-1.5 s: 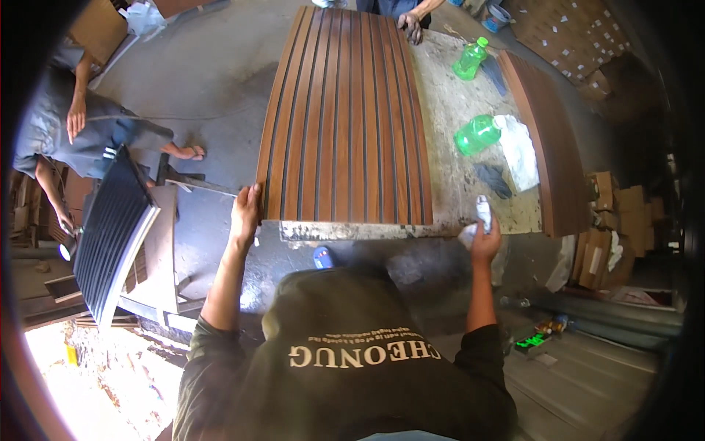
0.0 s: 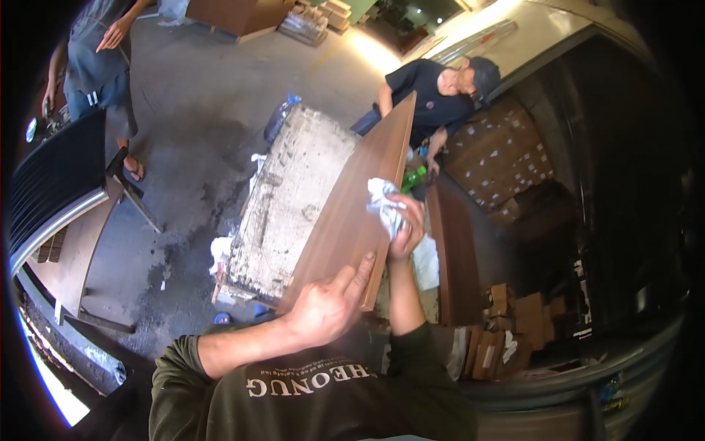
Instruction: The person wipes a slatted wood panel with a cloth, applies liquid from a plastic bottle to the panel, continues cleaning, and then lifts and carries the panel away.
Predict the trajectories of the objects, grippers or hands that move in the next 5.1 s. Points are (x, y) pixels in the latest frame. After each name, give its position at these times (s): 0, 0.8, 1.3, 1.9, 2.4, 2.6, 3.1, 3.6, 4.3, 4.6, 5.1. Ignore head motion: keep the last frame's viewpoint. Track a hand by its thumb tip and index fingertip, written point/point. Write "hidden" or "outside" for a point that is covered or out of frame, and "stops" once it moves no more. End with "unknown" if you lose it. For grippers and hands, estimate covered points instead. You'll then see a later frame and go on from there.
slatted wood panel: (355, 209) (367, 188) (341, 166) (282, 189) (393, 73) (374, 62) (402, 68) (290, 19) (493, 282) (480, 292) (461, 275)
small white cloth: (384, 205) (393, 139) (372, 107) (436, 84) (522, 63) (563, 59) (519, 99) (317, 224) (401, 286) (428, 305) (463, 328)
left hand: (351, 310)/(360, 263) (242, 333)/(254, 308) (239, 318)/(205, 312) (132, 380)/(101, 354) (180, 271)/(188, 267) (188, 249)/(194, 232) (336, 186)/(313, 175) (219, 232)/(203, 222) (441, 279)/(436, 266) (452, 277)/(446, 273) (423, 262)/(415, 244)
right hand: (400, 221)/(385, 210) (395, 154)/(393, 142) (388, 114)/(369, 117) (409, 116)/(405, 112) unknown

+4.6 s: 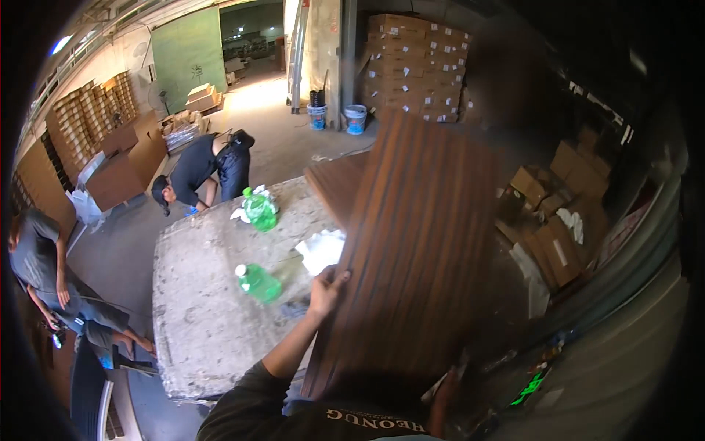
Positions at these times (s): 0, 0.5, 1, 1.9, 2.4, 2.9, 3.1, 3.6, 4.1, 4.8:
slatted wood panel: (408, 259) (397, 242) (399, 230) (371, 223) (371, 223) hidden hidden hidden hidden hidden
small white cloth: (388, 303) (471, 289) (486, 302) (363, 294) hidden hidden hidden hidden hidden hidden
dark gray rag: (295, 308) (295, 308) (295, 308) (309, 326) (222, 434) outside outside (118, 439) (129, 436) (223, 344)
left hand: (348, 272)/(346, 269) (351, 260)/(329, 249) (359, 251)/(345, 241) (306, 339)/(299, 328) (229, 438)/(226, 434) outside outside outside outside outside
right hand: (455, 369)/(460, 366) (471, 278)/(475, 285) (503, 295)/(491, 296) (372, 304)/(367, 286) (231, 439)/(211, 424) (154, 438)/(153, 438) (131, 437)/(132, 438) (102, 428)/(103, 426) (118, 436)/(119, 432) (216, 332)/(222, 310)

